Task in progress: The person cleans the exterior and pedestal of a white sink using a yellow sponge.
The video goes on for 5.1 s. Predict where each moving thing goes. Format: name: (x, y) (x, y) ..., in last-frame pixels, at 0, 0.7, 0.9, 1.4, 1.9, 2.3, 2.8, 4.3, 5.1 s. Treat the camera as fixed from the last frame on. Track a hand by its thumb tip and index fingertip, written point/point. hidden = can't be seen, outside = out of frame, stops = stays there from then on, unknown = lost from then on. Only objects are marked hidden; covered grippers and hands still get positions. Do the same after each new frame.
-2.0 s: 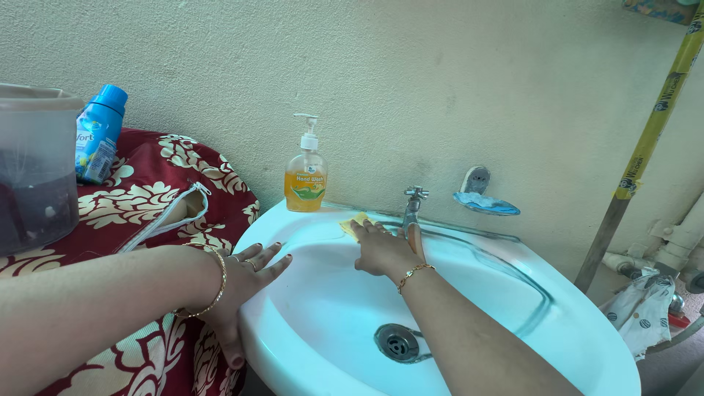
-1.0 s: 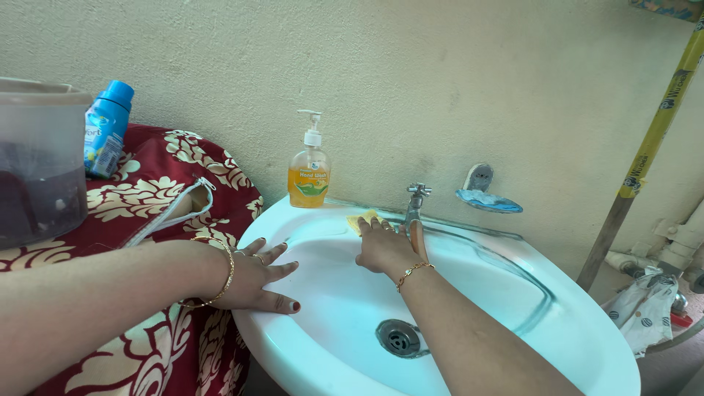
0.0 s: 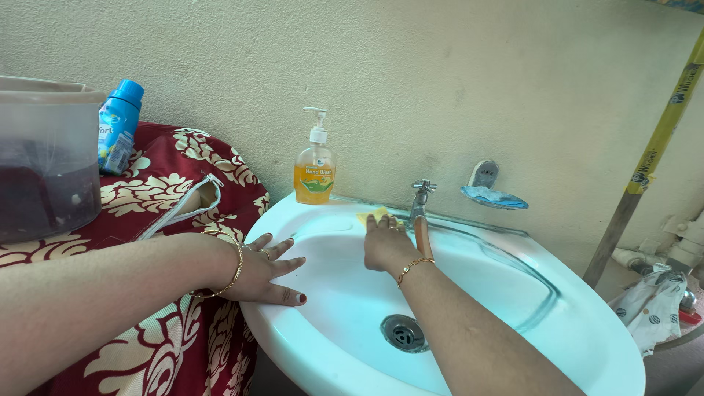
yellow sponge: (375, 218) (322, 224) (324, 227) (330, 233) (348, 236) (326, 236) (338, 234) (332, 231) (341, 231)
left hand: (301, 302)/(301, 260) (300, 303)/(297, 252) (300, 303)/(297, 253) (300, 303)/(296, 252) (300, 303)/(296, 253) (297, 303)/(295, 250) (298, 300)/(288, 246) stops
right hand: (379, 255)/(371, 214) (336, 289)/(316, 223) (342, 286)/(319, 226) (332, 292)/(326, 247) (374, 274)/(344, 252) (364, 283)/(323, 256) (380, 257)/(334, 251) (328, 299)/(323, 237) (338, 308)/(330, 236)

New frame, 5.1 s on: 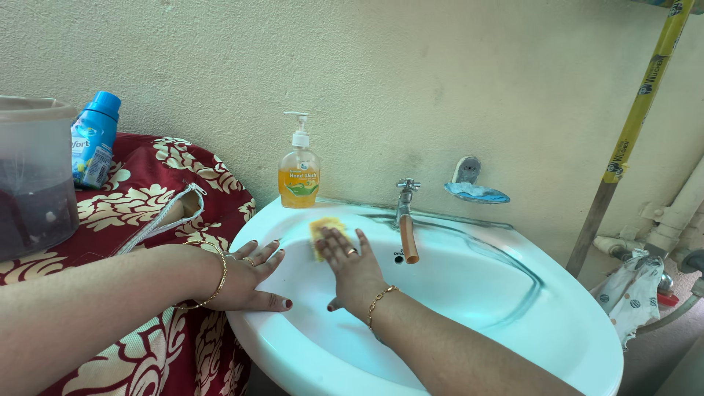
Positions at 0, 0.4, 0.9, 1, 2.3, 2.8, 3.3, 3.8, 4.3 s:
yellow sponge: (328, 236) (315, 240) (334, 238) (335, 239) (306, 242) (354, 238) (328, 239) (333, 239) (359, 238)
right hand: (329, 312)/(317, 242) (320, 306)/(309, 240) (351, 285)/(321, 244) (352, 293)/(326, 242) (311, 309)/(298, 253) (331, 307)/(343, 235) (317, 302)/(320, 233) (321, 301)/(329, 231) (340, 304)/(345, 237)

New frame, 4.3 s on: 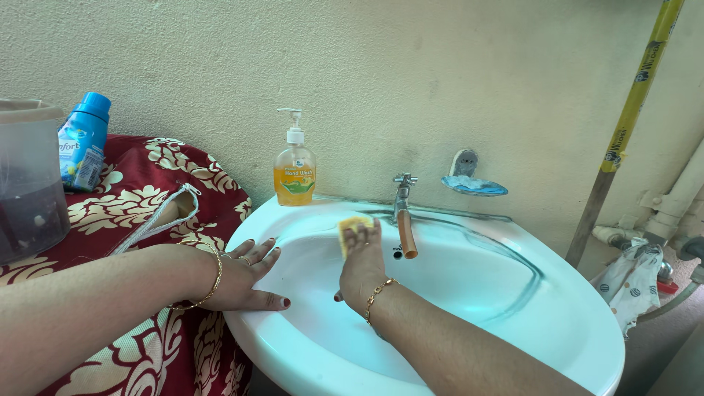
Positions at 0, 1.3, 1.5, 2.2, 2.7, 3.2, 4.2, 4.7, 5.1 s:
yellow sponge: (355, 233) (344, 227) (319, 233) (370, 236) (325, 234) (379, 231) (328, 232) (330, 234) (300, 239)
right hand: (338, 300)/(342, 233) (353, 249)/(344, 222) (332, 273)/(316, 224) (377, 298)/(363, 251) (345, 269)/(318, 227) (385, 272)/(380, 230) (301, 289)/(317, 226) (306, 294)/(322, 227) (291, 303)/(292, 236)

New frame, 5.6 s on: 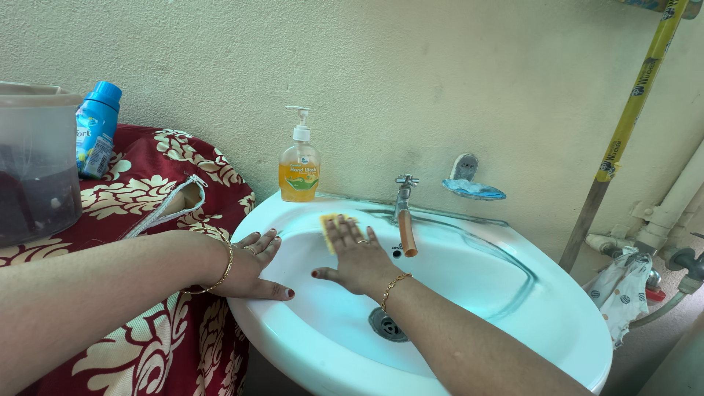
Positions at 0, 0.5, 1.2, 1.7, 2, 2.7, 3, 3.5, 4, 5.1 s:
yellow sponge: (337, 230) (272, 230) (260, 237) (282, 288) (290, 326) outside outside outside outside outside
left hand: (288, 295)/(275, 238) (286, 251)/(266, 206) (256, 297)/(241, 224) (227, 387)/(261, 259) outside/(254, 288) outside/(396, 369) outside outside outside/(508, 395) outside
right hand: (312, 273)/(332, 219) (270, 264)/(264, 251) (265, 261)/(249, 236) (230, 355)/(246, 283) outside/(256, 336) outside/(429, 394) outside outside outside outside

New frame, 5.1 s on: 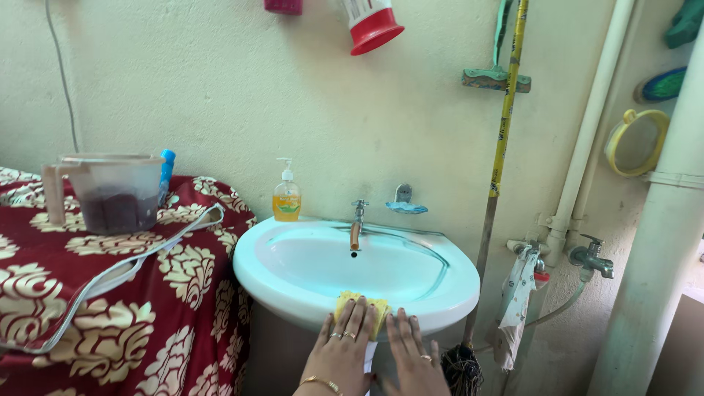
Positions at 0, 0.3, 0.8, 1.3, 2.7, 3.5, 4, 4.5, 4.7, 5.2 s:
yellow sponge: (362, 312) (308, 295) (318, 299) (326, 306) (316, 301) (317, 305) (297, 298) (332, 309) (284, 298) (354, 313)
left hand: (373, 378)/(369, 307) (330, 356)/(315, 286) (343, 369)/(327, 290) (356, 362)/(332, 297) (349, 358)/(324, 293) (357, 358)/(324, 294) (330, 348)/(301, 288) (361, 366)/(340, 298) (320, 345)/(288, 288) (361, 384)/(365, 317)
right hand: (378, 376)/(391, 318) (380, 378)/(390, 313) (385, 378)/(387, 317) (386, 352)/(384, 321) (392, 392)/(389, 320) (385, 382)/(390, 316) (383, 377)/(387, 316) stops

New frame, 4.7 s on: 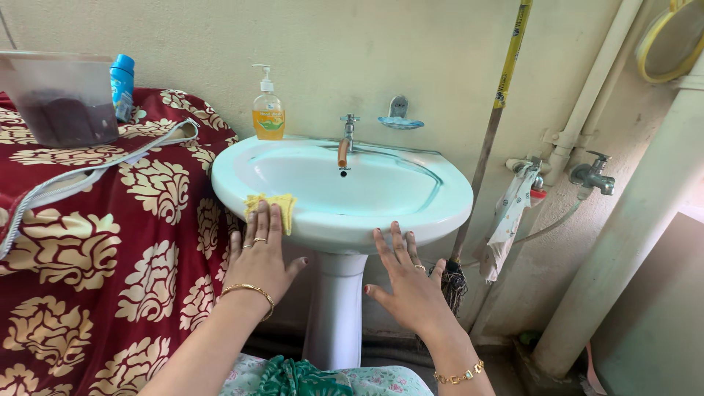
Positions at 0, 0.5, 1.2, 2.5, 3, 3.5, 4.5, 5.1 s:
yellow sponge: (269, 211) (344, 228) (351, 228) (357, 227) (364, 227) (325, 219) (349, 223) (271, 201)
left hand: (308, 257)/(274, 201) (349, 293)/(355, 231) (354, 293)/(357, 230) (357, 285)/(365, 226) (362, 287)/(371, 225) (341, 286)/(327, 218) (356, 287)/(356, 221) (284, 249)/(276, 197)
right hand: (367, 290)/(377, 230) (368, 289)/(378, 229) (362, 288)/(366, 228) (365, 286)/(375, 227) (368, 286)/(384, 226) (366, 288)/(382, 228) (372, 288)/(395, 227) (371, 288)/(396, 227)

